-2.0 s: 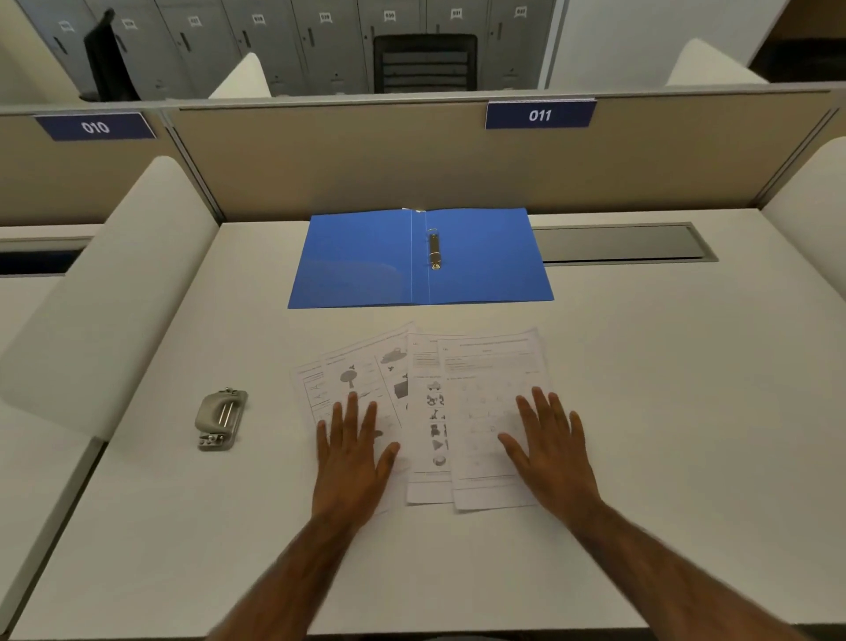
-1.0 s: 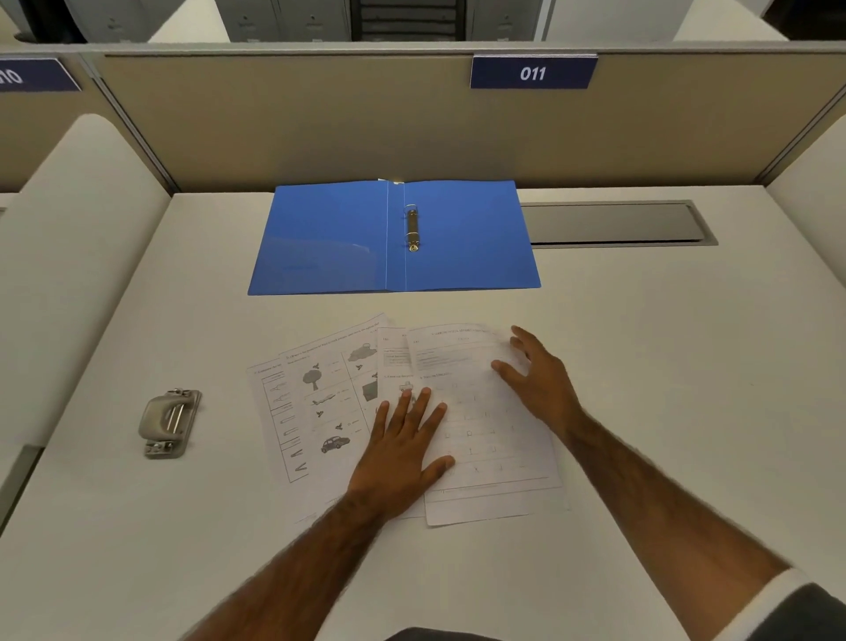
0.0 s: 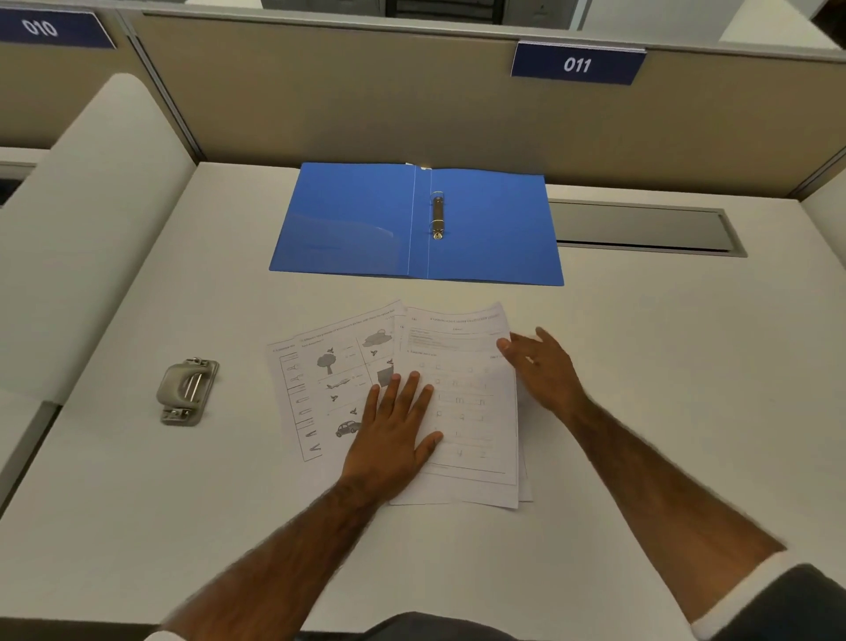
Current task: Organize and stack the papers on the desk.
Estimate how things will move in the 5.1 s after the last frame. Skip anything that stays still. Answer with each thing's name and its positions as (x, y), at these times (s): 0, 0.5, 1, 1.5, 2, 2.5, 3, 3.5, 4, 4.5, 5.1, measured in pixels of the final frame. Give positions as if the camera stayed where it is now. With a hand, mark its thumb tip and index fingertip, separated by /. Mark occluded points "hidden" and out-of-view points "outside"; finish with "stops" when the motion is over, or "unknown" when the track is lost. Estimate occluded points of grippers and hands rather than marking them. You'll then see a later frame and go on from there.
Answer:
stack of white printed papers: (456, 403) (456, 402) (454, 400) (472, 381) (488, 345) (477, 369) (385, 409) (377, 411) (380, 414) (396, 373) (445, 353)
left hand: (439, 430)/(425, 380) (438, 428)/(425, 380) (438, 429)/(424, 381) (424, 379)/(382, 338) (447, 315)/(446, 299) (451, 344)/(455, 334) (329, 379)/(322, 365) (330, 396)/(315, 372) (331, 397)/(318, 372) (343, 352)/(346, 338) (397, 343)/(401, 330)
right hand: (499, 342)/(504, 338) (478, 353)/(493, 327) (485, 351)/(492, 344) (507, 385)/(505, 371) (524, 363)/(534, 325) (512, 374)/(516, 368) (421, 358)/(426, 367) (400, 383)/(429, 351) (409, 365)/(426, 352) (455, 355)/(451, 346) (478, 364)/(482, 332)

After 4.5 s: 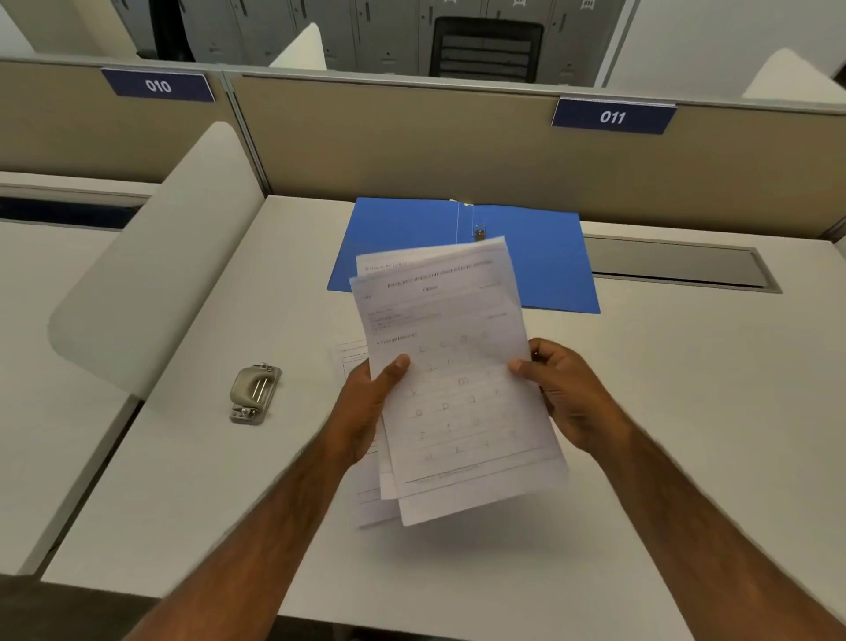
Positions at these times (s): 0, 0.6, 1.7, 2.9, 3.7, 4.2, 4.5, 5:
stack of white printed papers: (452, 379) (501, 361) (386, 424) (405, 392) (517, 380) (495, 347) (512, 372) (496, 405)
left hand: (408, 357)/(407, 347) (459, 350)/(462, 338) (340, 395)/(321, 371) (368, 362)/(362, 350) (484, 343)/(487, 336) (429, 323)/(416, 296) (402, 323)/(414, 319) (429, 383)/(432, 365)
right hand: (507, 365)/(502, 357) (531, 373)/(535, 344) (423, 395)/(440, 405) (440, 402)/(438, 387) (558, 363)/(561, 342) (558, 411)/(556, 381) (587, 400)/(594, 371) (568, 416)/(571, 389)

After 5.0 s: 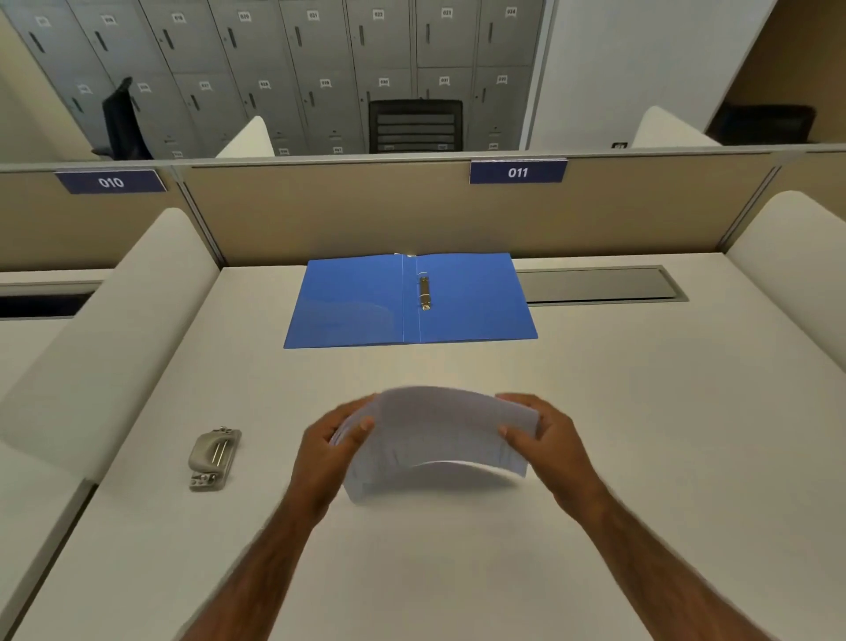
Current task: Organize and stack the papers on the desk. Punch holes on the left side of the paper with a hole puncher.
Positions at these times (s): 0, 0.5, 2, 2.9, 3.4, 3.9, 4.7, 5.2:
stack of white printed papers: (436, 430) (437, 428) (450, 467) (448, 419) (450, 429) (479, 467) (468, 472) (463, 476)
grey metal hole puncher: (213, 457) (213, 457) (213, 457) (213, 457) (213, 457) (216, 455) (387, 468) (387, 469)
left hand: (372, 417)/(375, 401) (371, 431)/(381, 415) (428, 387)/(423, 386) (419, 403)/(415, 387) (403, 386)/(411, 389) (219, 445)/(200, 451) (378, 458)/(378, 459) (374, 449)/(372, 453)
right hand: (501, 430)/(499, 405) (510, 436)/(499, 422) (489, 435)/(484, 429) (488, 410)/(483, 394) (498, 420)/(487, 410) (520, 459)/(506, 442) (506, 459)/(494, 446) (503, 462)/(492, 453)

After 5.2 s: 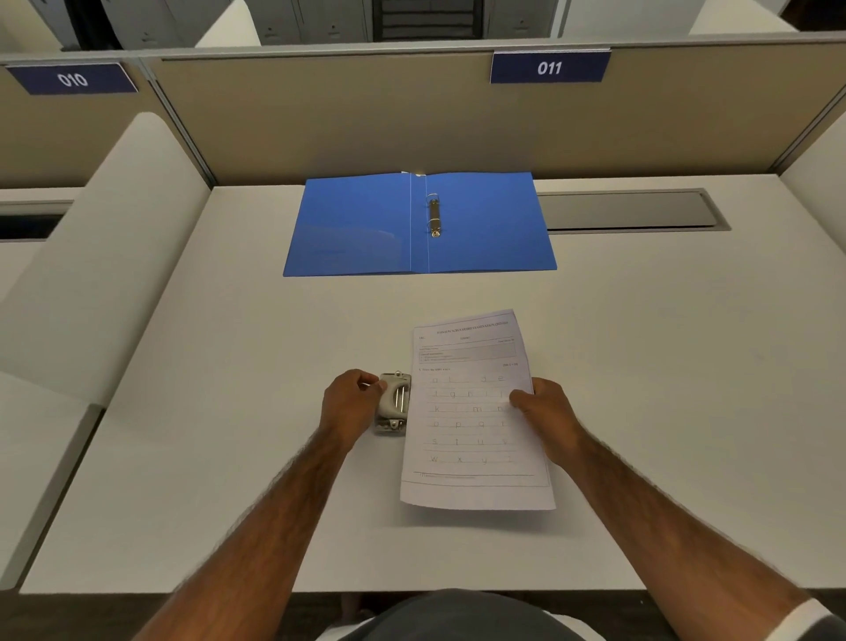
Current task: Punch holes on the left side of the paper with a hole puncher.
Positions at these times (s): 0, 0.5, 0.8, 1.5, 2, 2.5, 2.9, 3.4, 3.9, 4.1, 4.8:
stack of white printed papers: (471, 411) (475, 414) (469, 416) (452, 406) stops
left hand: (379, 382)/(377, 386) (380, 383)/(380, 388) (380, 383)/(380, 389) (379, 384)/(379, 390) (380, 383)/(379, 391) (381, 383)/(380, 389) (382, 359)/(372, 367) (389, 350)/(370, 347) (389, 347)/(363, 336) (384, 351)/(361, 339) (378, 358)/(359, 337)
right hand: (513, 398)/(502, 389) (516, 404)/(503, 391) (511, 404)/(498, 390) (493, 391)/(483, 385) stops

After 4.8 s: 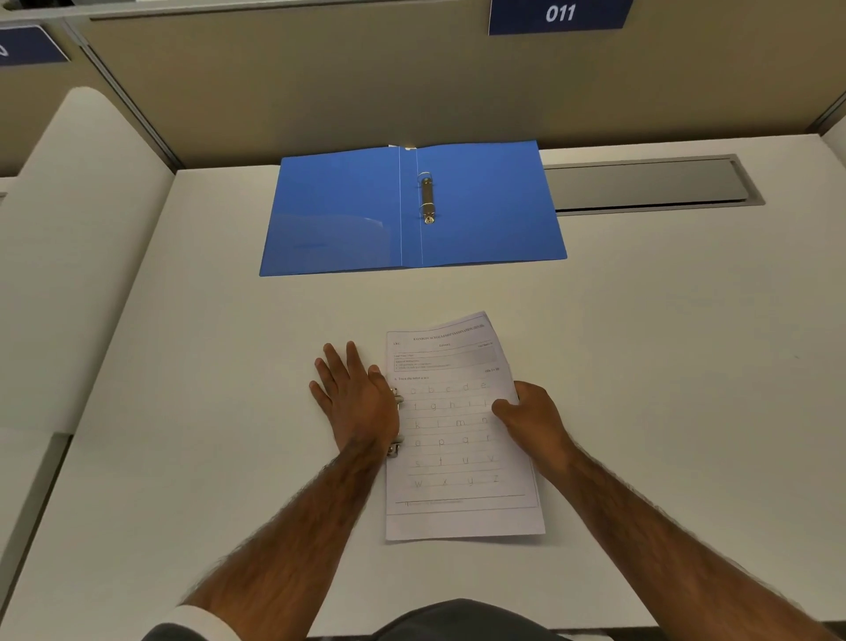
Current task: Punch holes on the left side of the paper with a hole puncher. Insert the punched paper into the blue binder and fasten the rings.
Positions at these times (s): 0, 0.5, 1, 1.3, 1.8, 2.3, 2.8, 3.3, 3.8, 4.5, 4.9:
stack of white printed papers: (455, 428) (454, 427) (459, 425) (482, 427) (485, 417) (491, 416) (467, 434) (485, 346) (470, 364) (524, 370) (561, 356)
grey metal hole puncher: (395, 428) (394, 425) (386, 419) (388, 419) (216, 405) (163, 400) stops
blue ring binder: (411, 207) (411, 207) (411, 207) (411, 207) (411, 207) (411, 207) (411, 207) (411, 207) (411, 207) (411, 206) (417, 236)
left hand: (368, 371)/(346, 347) (367, 378)/(347, 347) (373, 380)/(367, 385) (377, 398)/(376, 400) (200, 389)/(203, 391) (148, 383)/(152, 384) (311, 411)/(313, 393) (432, 382)/(436, 365) (433, 365)/(433, 359) (440, 271)/(427, 238) (459, 315)/(442, 279)
right hand: (497, 402)/(489, 399) (497, 402)/(487, 401) (505, 403)/(494, 399) (527, 408)/(515, 404) (528, 410)/(525, 416) (526, 410)/(523, 411) (508, 422)/(497, 407) (544, 369)/(538, 355) (535, 388)/(525, 386) (578, 388)/(570, 374) (615, 378)/(601, 358)

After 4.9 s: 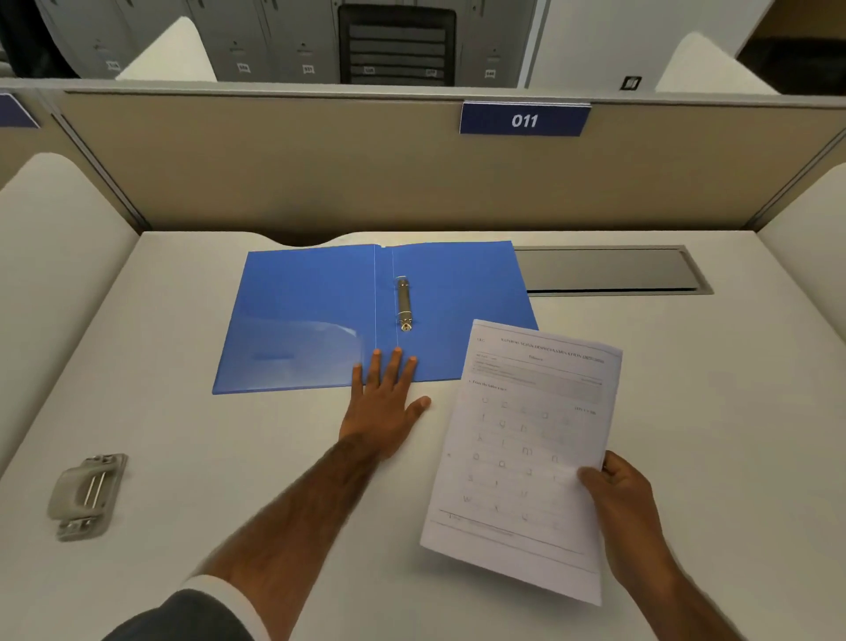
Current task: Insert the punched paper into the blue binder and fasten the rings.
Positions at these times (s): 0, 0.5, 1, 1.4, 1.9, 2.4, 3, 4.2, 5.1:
stack of white printed papers: (529, 449) (531, 450) (514, 456) (509, 457) (506, 457) (505, 465) stops
blue ring binder: (386, 315) (408, 448) (406, 477) stops
left hand: (425, 400)/(410, 360) (459, 594)/(434, 523) (462, 638)/(429, 562) (464, 633)/(430, 570) (462, 621)/(433, 537) (420, 502)/(420, 488) (424, 480)/(421, 475) (496, 556)/(494, 511) (489, 561)/(484, 512)
right hand: (584, 478)/(569, 456) (587, 462)/(572, 452) (565, 456)/(556, 457) (561, 449)/(567, 458) (557, 447)/(568, 457) (527, 455)/(524, 462) (436, 485)/(434, 462) (524, 478)/(533, 462) (566, 481)/(555, 507)

